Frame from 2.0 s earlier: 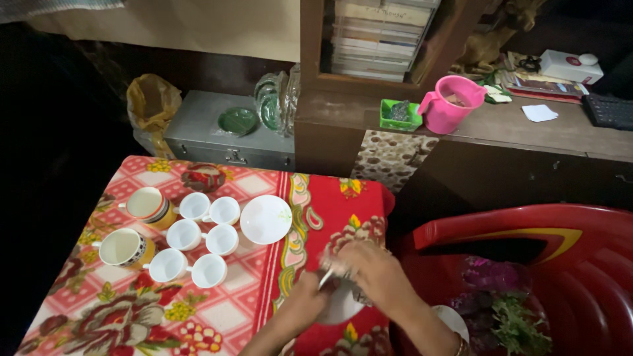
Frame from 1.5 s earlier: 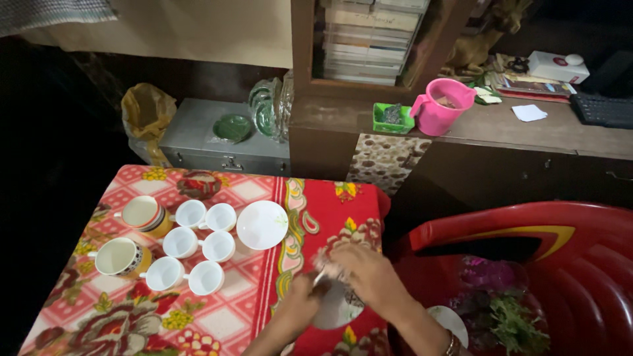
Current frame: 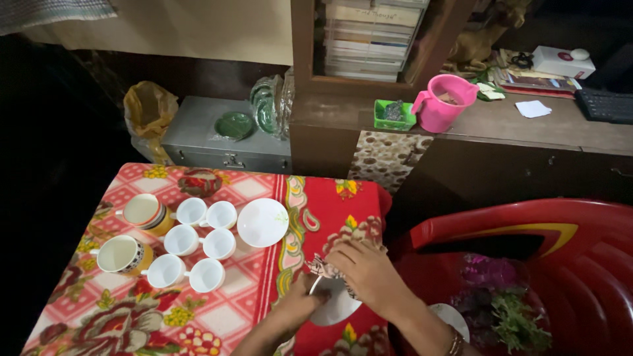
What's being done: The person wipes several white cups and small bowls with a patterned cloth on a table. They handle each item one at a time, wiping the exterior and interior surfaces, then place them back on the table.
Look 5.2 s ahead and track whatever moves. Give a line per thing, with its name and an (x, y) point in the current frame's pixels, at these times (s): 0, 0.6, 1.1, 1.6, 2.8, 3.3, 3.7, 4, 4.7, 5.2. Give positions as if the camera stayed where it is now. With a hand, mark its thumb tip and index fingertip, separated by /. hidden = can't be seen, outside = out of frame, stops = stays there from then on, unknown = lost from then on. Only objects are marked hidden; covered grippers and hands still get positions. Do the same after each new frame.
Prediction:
white saucer with floral print: (335, 298) (316, 279) (321, 270) (321, 275) (322, 271) (320, 273) (322, 273) (334, 275) (317, 264) (334, 254)
patterned wiping cloth: (327, 266) (322, 251) (311, 284) (322, 277) (308, 296) (322, 284) (314, 293) (313, 282) (311, 280) (359, 233)
left hand: (325, 300)/(332, 285) (293, 248)/(320, 241) (284, 244)/(323, 249) (290, 251)/(325, 252) (285, 246)/(319, 250) (286, 248)/(321, 250) (287, 250)/(319, 250) (299, 248)/(330, 255) (275, 242)/(312, 245) (308, 261)/(321, 243)
right hand: (346, 278)/(332, 259) (321, 284)/(325, 239) (325, 301)/(309, 297) (344, 291)/(329, 283) (335, 311)/(321, 308) (343, 298)/(336, 294) (342, 309)/(326, 304) (325, 297)/(315, 284) (320, 303)/(311, 285) (366, 225)/(360, 217)

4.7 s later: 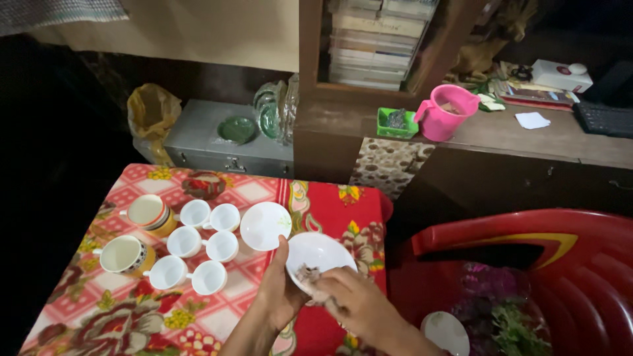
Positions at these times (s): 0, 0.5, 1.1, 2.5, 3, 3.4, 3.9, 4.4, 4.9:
white saucer with floral print: (319, 264) (337, 255) (329, 257) (322, 293) (324, 285) (321, 291) (317, 284) (316, 286) (313, 280)
patterned wiping cloth: (315, 280) (362, 234) (366, 255) (323, 256) (319, 273) (320, 266) (309, 278) (312, 268) (326, 260)
left hand: (278, 241)/(314, 245) (311, 261)/(324, 243) (293, 255)/(314, 252) (298, 246)/(321, 245) (298, 245)/(325, 248) (296, 249)/(322, 251) (285, 248)/(314, 241) stops
right hand: (323, 303)/(315, 284) (369, 226)/(363, 219) (357, 231)/(350, 230) (334, 277)/(322, 263) (326, 292)/(314, 279) (326, 289)/(317, 278) (327, 299)/(315, 289) (327, 288)/(313, 279) (342, 284)/(327, 270)

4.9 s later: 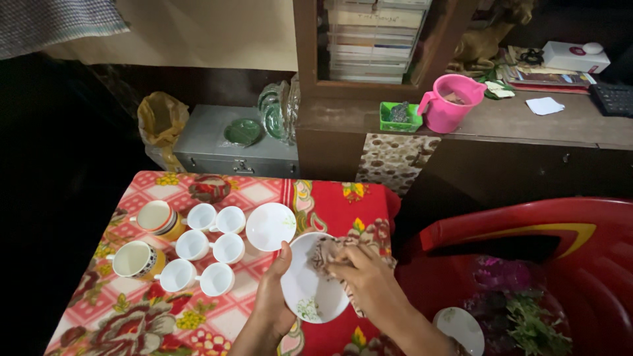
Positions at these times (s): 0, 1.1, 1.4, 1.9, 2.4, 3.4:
white saucer with floral print: (315, 278) (317, 277) (320, 277) (320, 276) (327, 284) (328, 276)
patterned wiping cloth: (326, 257) (319, 264) (325, 261) (311, 270) (305, 274) (347, 265)
left hand: (283, 244)/(313, 236) (284, 244)/(315, 238) (287, 242)/(318, 244) (285, 239)/(318, 240) (286, 247)/(323, 254) (317, 274)/(324, 261)
right hand: (343, 282)/(329, 268) (331, 282)/(321, 275) (339, 283)/(327, 273) (327, 291)/(314, 284) (321, 294)/(307, 286) (353, 260)/(346, 237)

